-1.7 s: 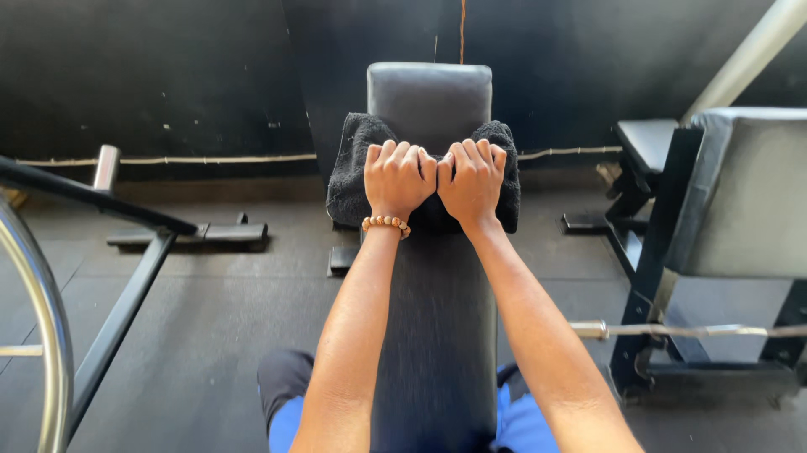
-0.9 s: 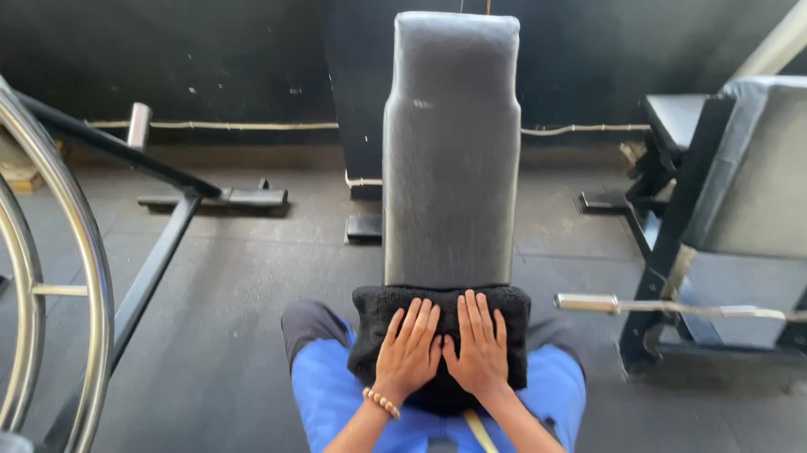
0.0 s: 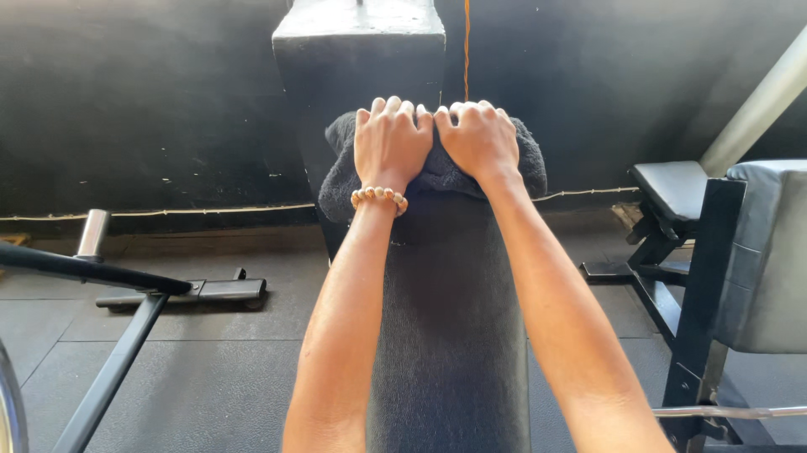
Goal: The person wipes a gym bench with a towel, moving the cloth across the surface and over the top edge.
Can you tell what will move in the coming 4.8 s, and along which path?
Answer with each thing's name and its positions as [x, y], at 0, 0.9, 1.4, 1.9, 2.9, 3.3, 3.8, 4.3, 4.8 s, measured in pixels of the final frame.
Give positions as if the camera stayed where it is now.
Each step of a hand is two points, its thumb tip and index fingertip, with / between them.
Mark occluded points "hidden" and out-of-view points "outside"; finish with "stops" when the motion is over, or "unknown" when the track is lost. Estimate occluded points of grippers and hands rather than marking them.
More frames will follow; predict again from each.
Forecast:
black towel: [435, 161] [438, 299] outside [438, 237] [438, 149] [439, 153] [440, 221] outside [447, 296]
left hand: [430, 111]/[414, 126] [435, 279]/[426, 295] outside [427, 250]/[423, 205] [428, 110]/[419, 136] [426, 114]/[416, 138] [427, 192]/[418, 209] outside [446, 305]/[438, 259]
right hand: [432, 112]/[448, 124] [461, 274]/[467, 294] outside [453, 247]/[468, 201] [449, 105]/[456, 115] [453, 111]/[460, 132] [458, 190]/[467, 205] outside [467, 309]/[477, 262]

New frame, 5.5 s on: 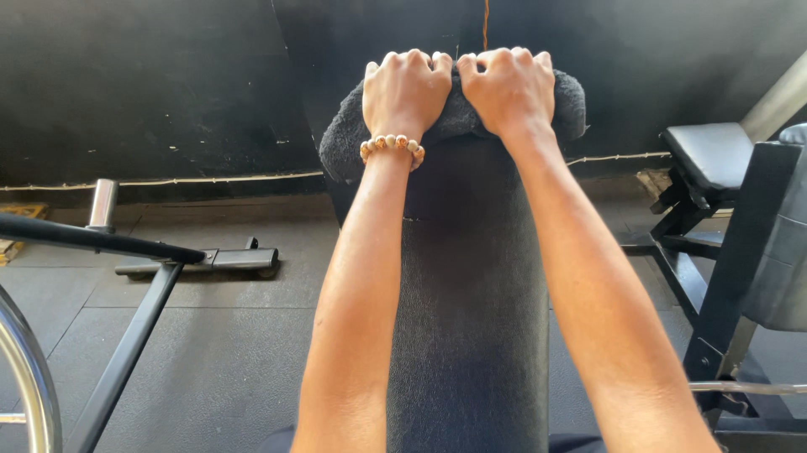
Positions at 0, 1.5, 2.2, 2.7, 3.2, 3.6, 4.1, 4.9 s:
black towel: [455, 111] outside [451, 153] [455, 119] [453, 131] [456, 207] outside [456, 131]
left hand: [442, 61]/[434, 95] outside [443, 136]/[433, 106] [451, 76]/[435, 101] [446, 90]/[436, 105] [449, 192]/[441, 205] outside [446, 96]/[433, 90]
right hand: [466, 62]/[468, 80] outside [469, 132]/[478, 105] [466, 72]/[477, 88] [468, 86]/[477, 94] [483, 189]/[488, 199] outside [468, 92]/[482, 84]

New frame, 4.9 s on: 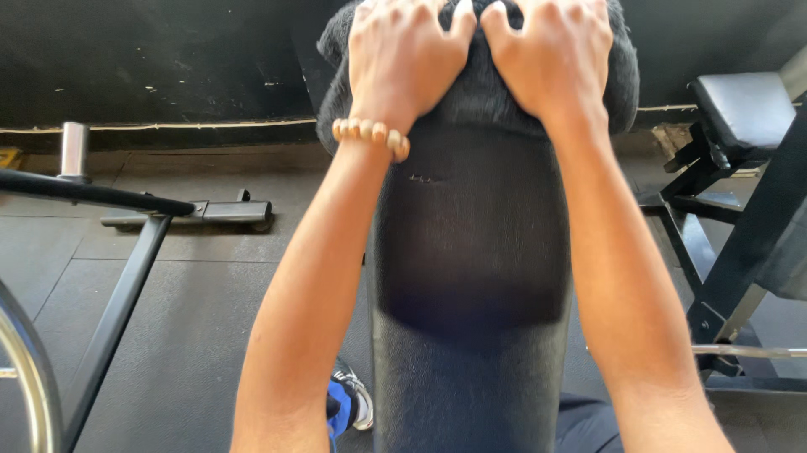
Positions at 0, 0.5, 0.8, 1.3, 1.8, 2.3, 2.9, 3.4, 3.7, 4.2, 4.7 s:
black towel: [477, 69] [467, 52] [467, 92] [470, 375] [464, 388] [482, 62] [486, 43] [493, 105] [491, 313] outside [480, 285]
left hand: [468, 21]/[451, 13] outside/[425, 17] [468, 38]/[443, 25] [463, 439]/[456, 395] [457, 424]/[456, 380] [482, 8]/[464, 27] outside/[463, 6] [535, 66]/[505, 93] [524, 354]/[515, 333] outside/[371, 438] [464, 246]/[361, 219]
right hand: [496, 17]/[513, 6] outside/[496, 31] [496, 34]/[506, 17] [495, 370]/[510, 326] [487, 391]/[498, 340] [505, 2]/[512, 27] outside/[516, 19] [547, 73]/[566, 49] [556, 314]/[586, 289] outside/[573, 441] [526, 256]/[606, 229]

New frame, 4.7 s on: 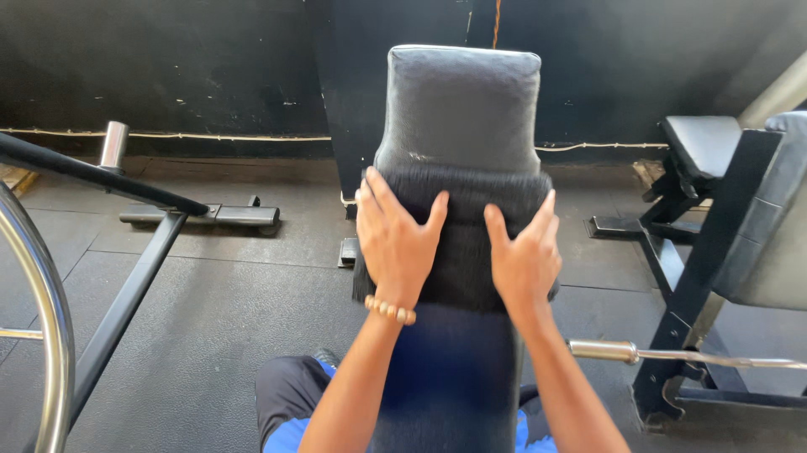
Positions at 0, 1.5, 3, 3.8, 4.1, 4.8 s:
black towel: [456, 237] [461, 96] [457, 84] [443, 84] [433, 185] [446, 321]
left hand: [445, 202]/[370, 176] [446, 79]/[430, 63] [436, 45]/[419, 48] [405, 42]/[385, 63] [401, 196]/[383, 206] [413, 310]/[372, 280]
right hand: [493, 217]/[555, 201] [492, 61]/[509, 47] [467, 31]/[485, 41] [439, 40]/[448, 30] [427, 182]/[428, 136] [450, 321]/[469, 284]

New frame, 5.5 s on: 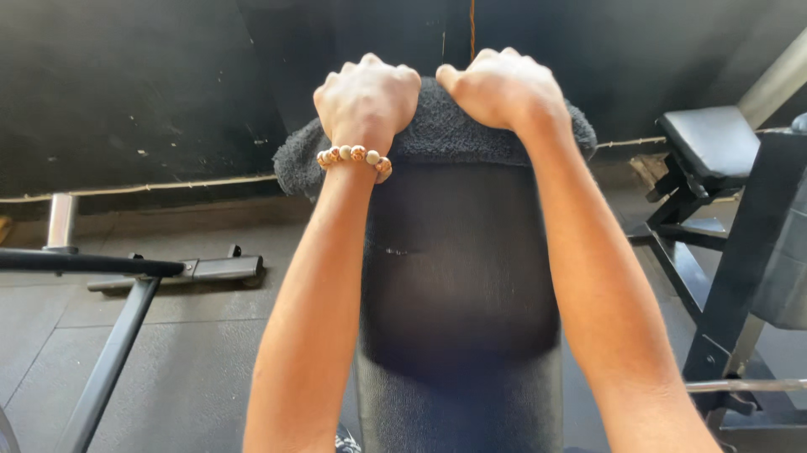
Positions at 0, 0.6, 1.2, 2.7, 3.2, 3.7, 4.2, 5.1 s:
black towel: [435, 128] [436, 141] [452, 368] [447, 129] [440, 119] [460, 354] outside [446, 103]
left hand: [397, 81]/[382, 96] [399, 100]/[383, 102] [405, 376]/[370, 344] [434, 77]/[388, 83] [393, 64]/[373, 76] [418, 343]/[368, 316] outside [401, 67]/[401, 78]
right hand: [442, 74]/[477, 85] [458, 94]/[474, 91] [484, 368]/[524, 346] [476, 82]/[497, 76] [470, 57]/[495, 69] [497, 339]/[550, 290] outside [470, 59]/[509, 67]

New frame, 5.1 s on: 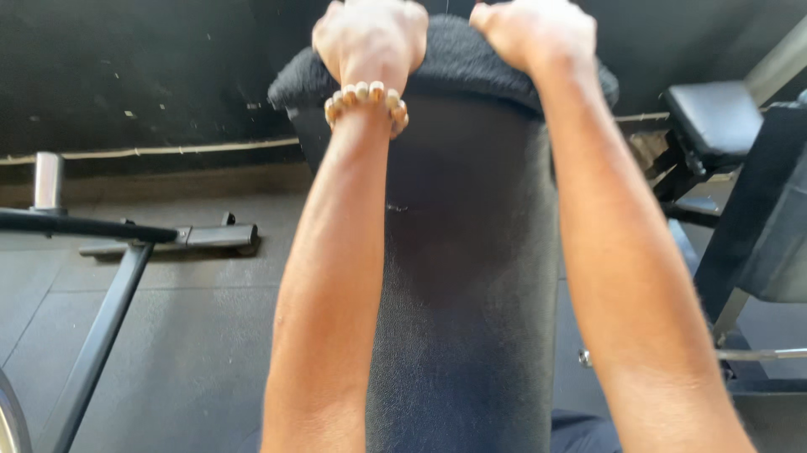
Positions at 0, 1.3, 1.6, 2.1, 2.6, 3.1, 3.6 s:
black towel: [446, 65] outside [454, 309] [453, 73] [467, 69] [462, 240] outside
left hand: [399, 23]/[399, 36] outside [424, 307]/[396, 268] [423, 7]/[405, 41] [428, 11]/[410, 30] [446, 249]/[424, 222] outside
right hand: [474, 16]/[514, 28] outside [513, 320]/[567, 281] [517, 17]/[530, 44] [534, 11]/[550, 37] [539, 246]/[575, 227] outside

